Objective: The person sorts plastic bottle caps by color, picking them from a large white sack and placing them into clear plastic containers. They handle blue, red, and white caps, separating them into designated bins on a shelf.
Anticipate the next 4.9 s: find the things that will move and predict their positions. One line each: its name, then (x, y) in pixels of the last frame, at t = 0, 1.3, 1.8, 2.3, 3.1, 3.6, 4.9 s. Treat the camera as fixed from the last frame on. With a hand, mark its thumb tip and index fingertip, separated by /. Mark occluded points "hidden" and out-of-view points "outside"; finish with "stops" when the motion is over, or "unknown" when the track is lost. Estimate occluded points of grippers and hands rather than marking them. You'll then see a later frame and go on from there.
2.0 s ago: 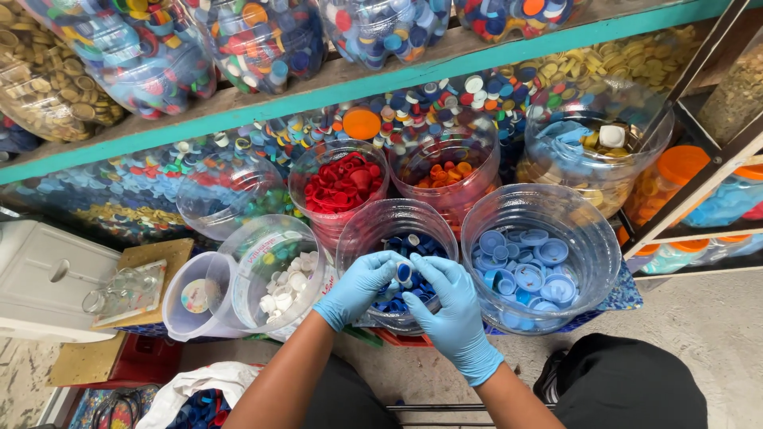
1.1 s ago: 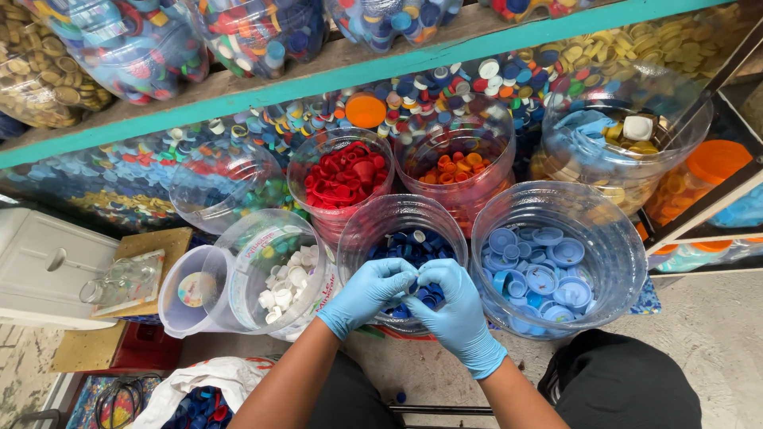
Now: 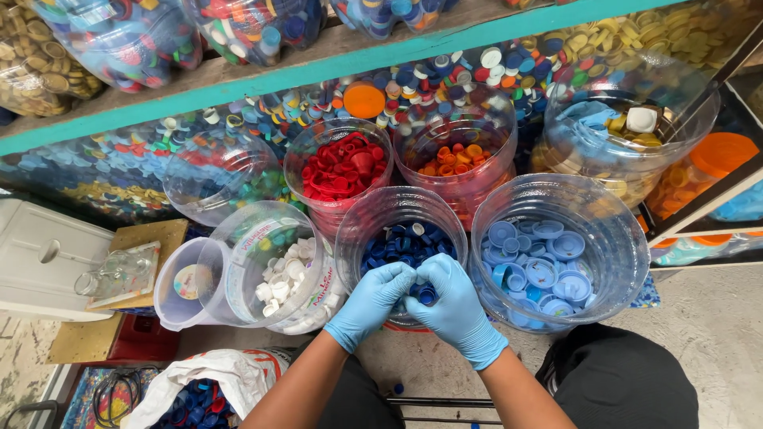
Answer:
dark blue cap with white liner: (423, 293) hidden (417, 281) (422, 294) hidden hidden (406, 301)
left hand: (415, 272)/(416, 278) (409, 257)/(423, 277) (409, 262)/(418, 280) (416, 267)/(415, 292) (428, 291)/(414, 306) (419, 280)/(417, 305) (394, 266)/(412, 294)
right hand: (408, 294)/(417, 284) (407, 289)/(420, 291) (415, 287)/(418, 263) (414, 296)/(414, 279) (414, 321)/(416, 304) (414, 321)/(413, 307) (409, 304)/(420, 315)

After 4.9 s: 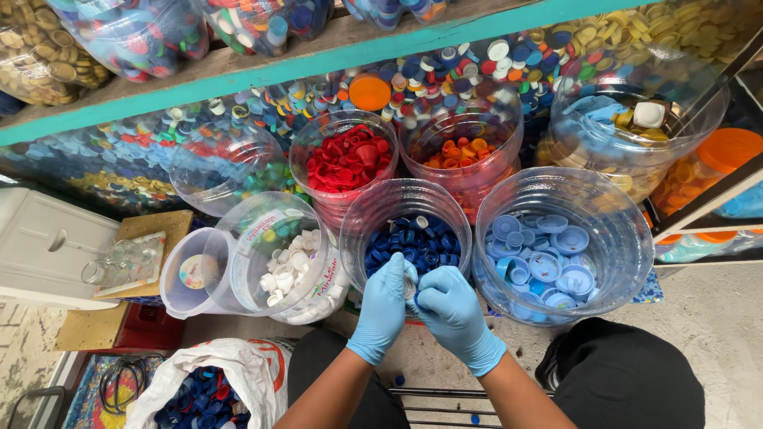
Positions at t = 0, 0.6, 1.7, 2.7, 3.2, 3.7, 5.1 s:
left hand: (398, 255)/(415, 283) (385, 244)/(399, 268) (265, 229)/(264, 248) (241, 229)/(263, 237) (366, 239)/(371, 222) (412, 227)/(417, 229) (431, 226)/(422, 235)
right hand: (413, 293)/(423, 303) (405, 283)/(427, 290) (427, 270)/(415, 261) (469, 255)/(457, 252) (495, 265)/(483, 256) (531, 264)/(519, 254) (504, 262)/(489, 251)

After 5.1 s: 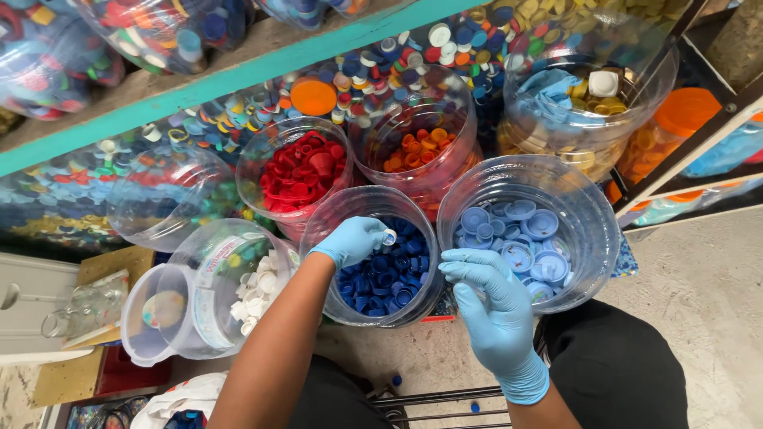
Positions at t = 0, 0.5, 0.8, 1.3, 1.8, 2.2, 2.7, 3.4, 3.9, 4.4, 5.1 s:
small white cap: (389, 237) (299, 250) (189, 263) hidden hidden hidden hidden hidden hidden hidden hidden
left hand: (395, 235)/(388, 245) (305, 259)/(291, 257) (206, 268)/(195, 253) (156, 316)/(145, 287) outside outside outside outside outside outside (229, 427)/(211, 401)
right hand: (462, 282)/(444, 272) (424, 301)/(409, 290) (398, 317)/(382, 309) (408, 373)/(392, 366) (433, 394)/(425, 371) (446, 401)/(444, 382) (449, 393)/(450, 385) stops

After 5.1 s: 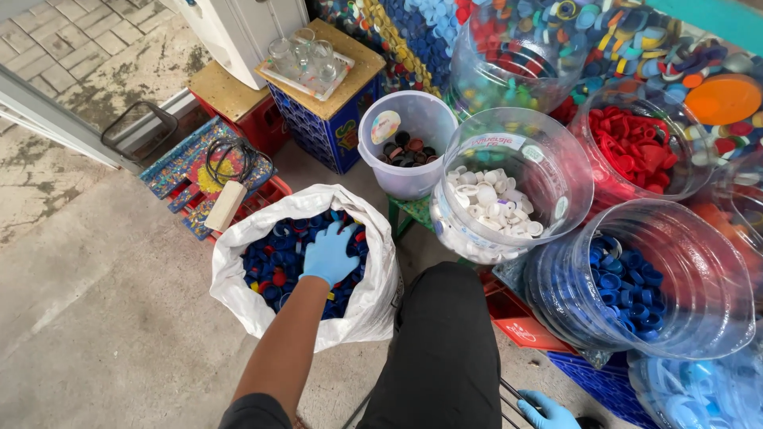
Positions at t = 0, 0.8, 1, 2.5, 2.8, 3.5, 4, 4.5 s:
handful of blue and red caps: hidden hidden hidden hidden (312, 257) (299, 269) (293, 260) (297, 267)
left hand: (357, 258)/(354, 225) (347, 261)/(352, 241) (330, 261)/(328, 253) (353, 263)/(343, 258) (311, 247)/(307, 249) (304, 258)/(299, 255) (305, 255)/(299, 252) (284, 242)/(297, 251)

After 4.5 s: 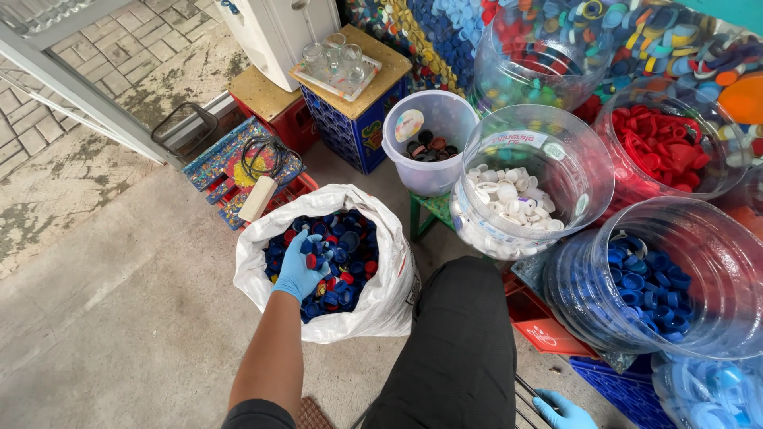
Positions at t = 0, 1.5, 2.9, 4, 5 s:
handful of blue and red caps: (316, 254) (624, 363) (741, 278) (698, 279) (741, 168)
left hand: (305, 230)/(317, 239) (648, 385)/(644, 383) outside (733, 273)/(748, 248) (761, 174)/(741, 183)
right hand: (533, 399)/(534, 392) (617, 388)/(578, 366) (649, 387)/(623, 365) stops

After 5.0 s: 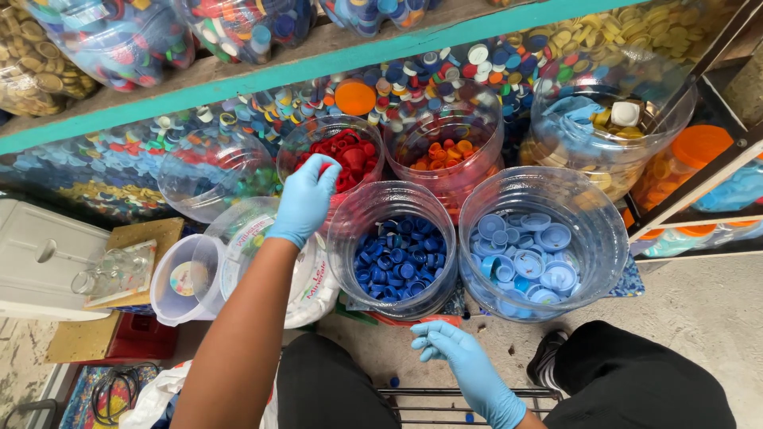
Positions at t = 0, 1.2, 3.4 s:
handful of blue and red caps: (325, 170) (379, 207) hidden
left hand: (337, 166)/(339, 175) (384, 213)/(392, 203) unknown

